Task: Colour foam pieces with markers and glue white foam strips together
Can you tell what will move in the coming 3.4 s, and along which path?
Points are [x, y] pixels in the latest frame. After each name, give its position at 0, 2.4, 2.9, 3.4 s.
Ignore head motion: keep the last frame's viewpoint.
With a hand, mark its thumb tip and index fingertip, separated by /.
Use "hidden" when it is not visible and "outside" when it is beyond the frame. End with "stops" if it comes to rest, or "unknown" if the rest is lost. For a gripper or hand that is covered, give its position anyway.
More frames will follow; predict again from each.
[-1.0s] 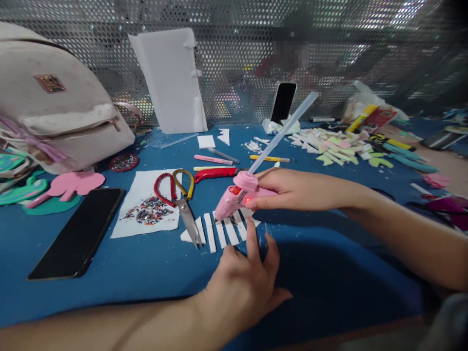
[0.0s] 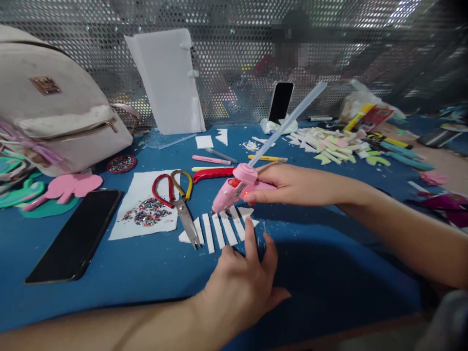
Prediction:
right hand: [241, 200]/[240, 203] [252, 199]/[245, 199] [247, 204]/[242, 202] unknown

